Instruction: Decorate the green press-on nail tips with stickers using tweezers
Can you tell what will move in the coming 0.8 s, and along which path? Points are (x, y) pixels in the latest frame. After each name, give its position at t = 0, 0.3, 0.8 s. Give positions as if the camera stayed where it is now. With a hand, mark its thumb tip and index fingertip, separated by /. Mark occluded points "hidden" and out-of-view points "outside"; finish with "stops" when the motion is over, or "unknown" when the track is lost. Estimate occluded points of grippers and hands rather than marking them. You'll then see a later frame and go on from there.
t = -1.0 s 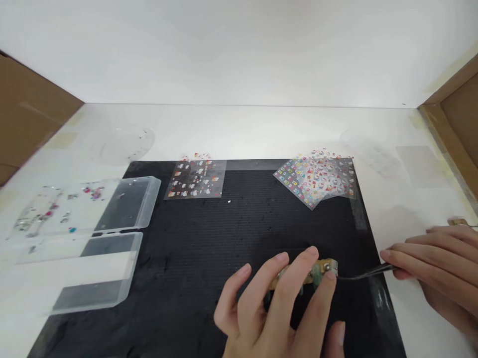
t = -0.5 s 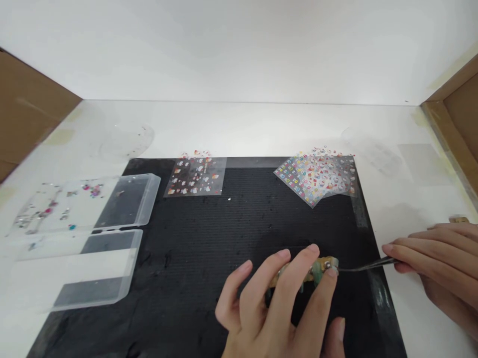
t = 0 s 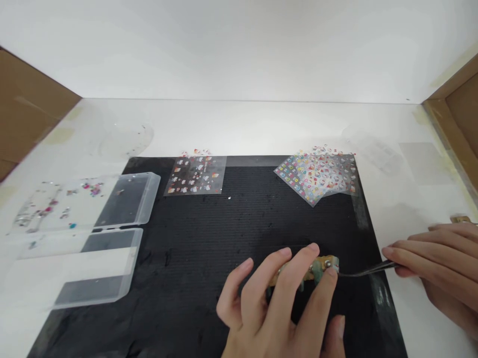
right hand: (421, 268)/(386, 260) (418, 267)/(387, 260) (418, 259)/(387, 260)

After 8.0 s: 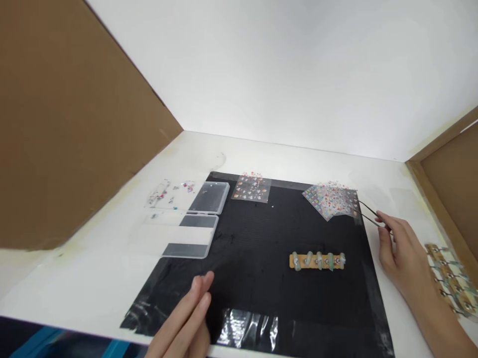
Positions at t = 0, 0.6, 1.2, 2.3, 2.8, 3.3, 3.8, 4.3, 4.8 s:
curved metal tweezers: (376, 218) (378, 216) (372, 205) (372, 190) (376, 191) (288, 196) stops
clear hinged plastic case: (185, 214) (185, 214) (185, 214) (198, 220) (204, 224) (202, 230) stops
right hand: (379, 231)/(372, 211) (368, 225)/(378, 212) (364, 212)/(376, 203) (367, 199)/(376, 190) (367, 201)/(377, 190) (321, 191)/(289, 190) (317, 195)/(290, 190) (314, 196)/(287, 190) (313, 197)/(287, 191)

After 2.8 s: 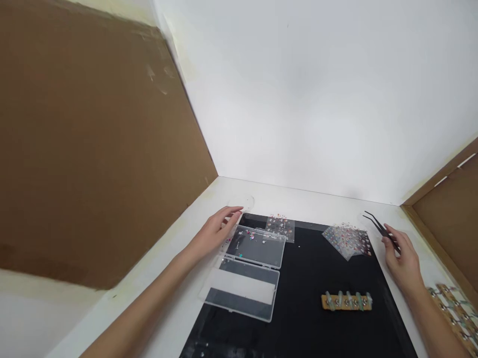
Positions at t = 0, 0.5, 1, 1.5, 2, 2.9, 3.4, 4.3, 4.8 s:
curved metal tweezers: (382, 230) (314, 235) (314, 236) (313, 237) (313, 237) (309, 234) (308, 232) (307, 232) (323, 246)
left hand: (239, 211)/(241, 209) (220, 204)/(235, 209) (219, 205)/(235, 210) (221, 208)/(236, 211) (222, 208)/(237, 210) (226, 209)/(237, 211) stops
right hand: (376, 238)/(382, 228) (340, 231)/(316, 230) (335, 234)/(314, 230) (333, 234)/(312, 230) (333, 235)/(312, 230) (328, 234)/(307, 227) (327, 235)/(306, 224) (328, 236)/(307, 222) unknown

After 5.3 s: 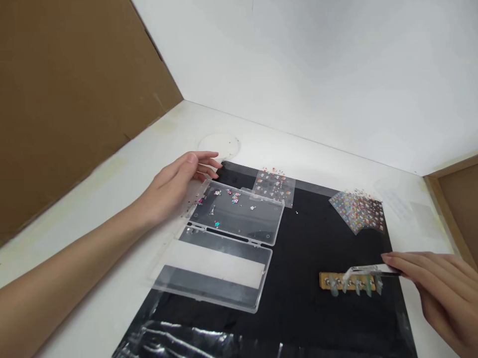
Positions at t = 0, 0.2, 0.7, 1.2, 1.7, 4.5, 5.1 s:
curved metal tweezers: (358, 248) (367, 258) (365, 256) (359, 256) (353, 220) hidden (326, 211)

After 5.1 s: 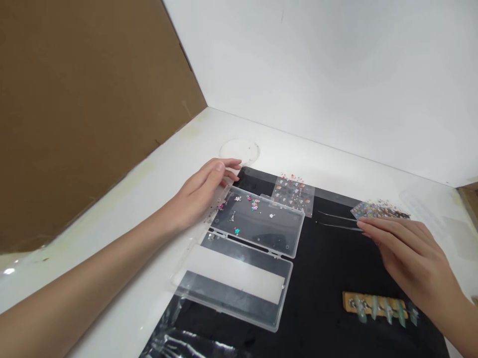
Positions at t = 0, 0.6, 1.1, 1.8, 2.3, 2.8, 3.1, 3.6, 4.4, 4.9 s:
curved metal tweezers: (351, 224) (348, 222) (347, 222) (350, 227) (345, 225) (345, 224) (345, 224) (344, 224) (336, 222) (343, 224)
right hand: (378, 237)/(359, 221) (378, 236)/(358, 221) (379, 237)/(359, 220) (391, 250)/(370, 231) (383, 245)/(360, 227) (384, 243)/(361, 223) (384, 244)/(359, 224) (383, 243)/(358, 223) (375, 236)/(342, 231) (380, 237)/(353, 229)

